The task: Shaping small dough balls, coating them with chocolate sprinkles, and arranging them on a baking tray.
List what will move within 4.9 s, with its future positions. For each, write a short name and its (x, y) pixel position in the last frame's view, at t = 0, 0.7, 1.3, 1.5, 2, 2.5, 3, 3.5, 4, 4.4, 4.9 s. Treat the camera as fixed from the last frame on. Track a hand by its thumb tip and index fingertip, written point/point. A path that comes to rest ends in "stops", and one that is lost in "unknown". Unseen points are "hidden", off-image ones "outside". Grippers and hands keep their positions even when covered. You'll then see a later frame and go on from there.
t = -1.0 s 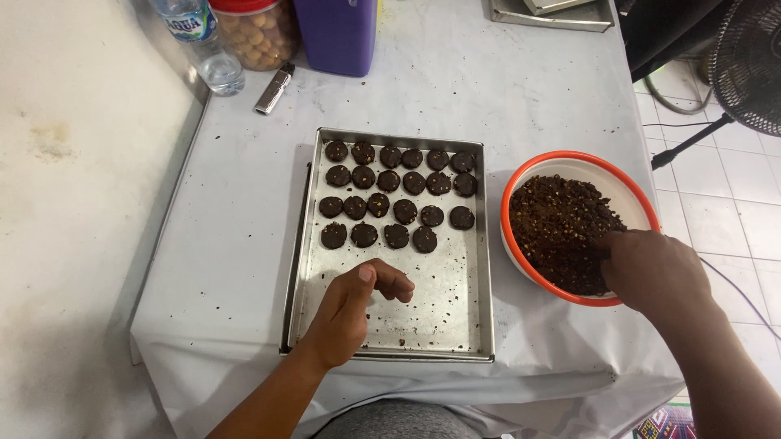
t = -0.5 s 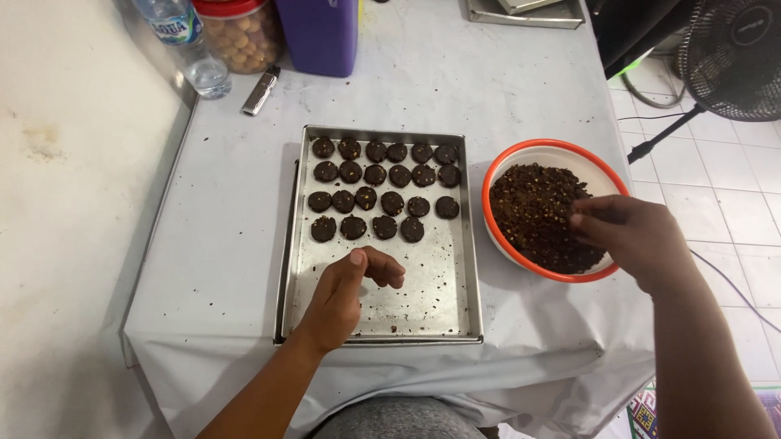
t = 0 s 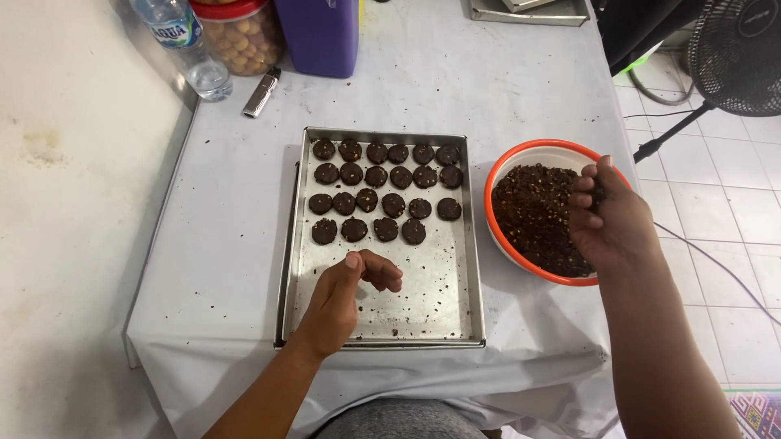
right hand: (603, 155)/(596, 176) (564, 190)/(560, 188) (510, 179)/(539, 182) (497, 186)/(537, 182) (498, 187)/(529, 176) (503, 187)/(513, 172) (507, 188)/(512, 182) (545, 179)/(540, 174) (594, 193)/(579, 188) (572, 211)/(568, 193) (588, 208)/(565, 197)

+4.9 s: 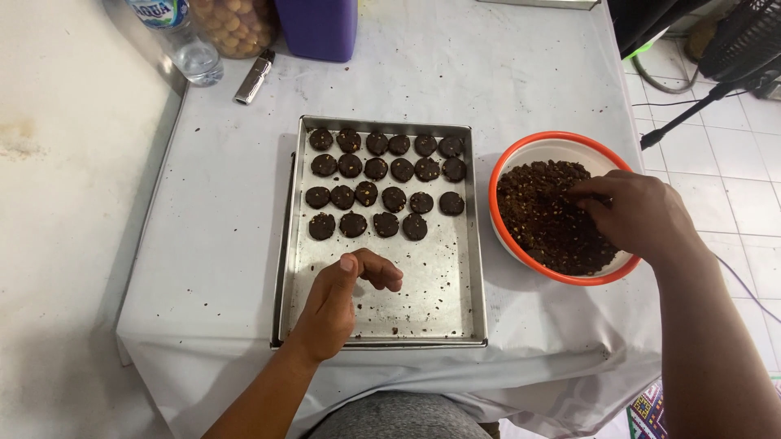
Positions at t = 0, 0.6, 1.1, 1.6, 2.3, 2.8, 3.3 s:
right hand: (596, 205)/(571, 192) (570, 205)/(566, 189) (582, 184)/(566, 180) (538, 190)/(541, 178) (573, 174)/(556, 165) (590, 142)/(562, 170) (588, 167)/(574, 160)

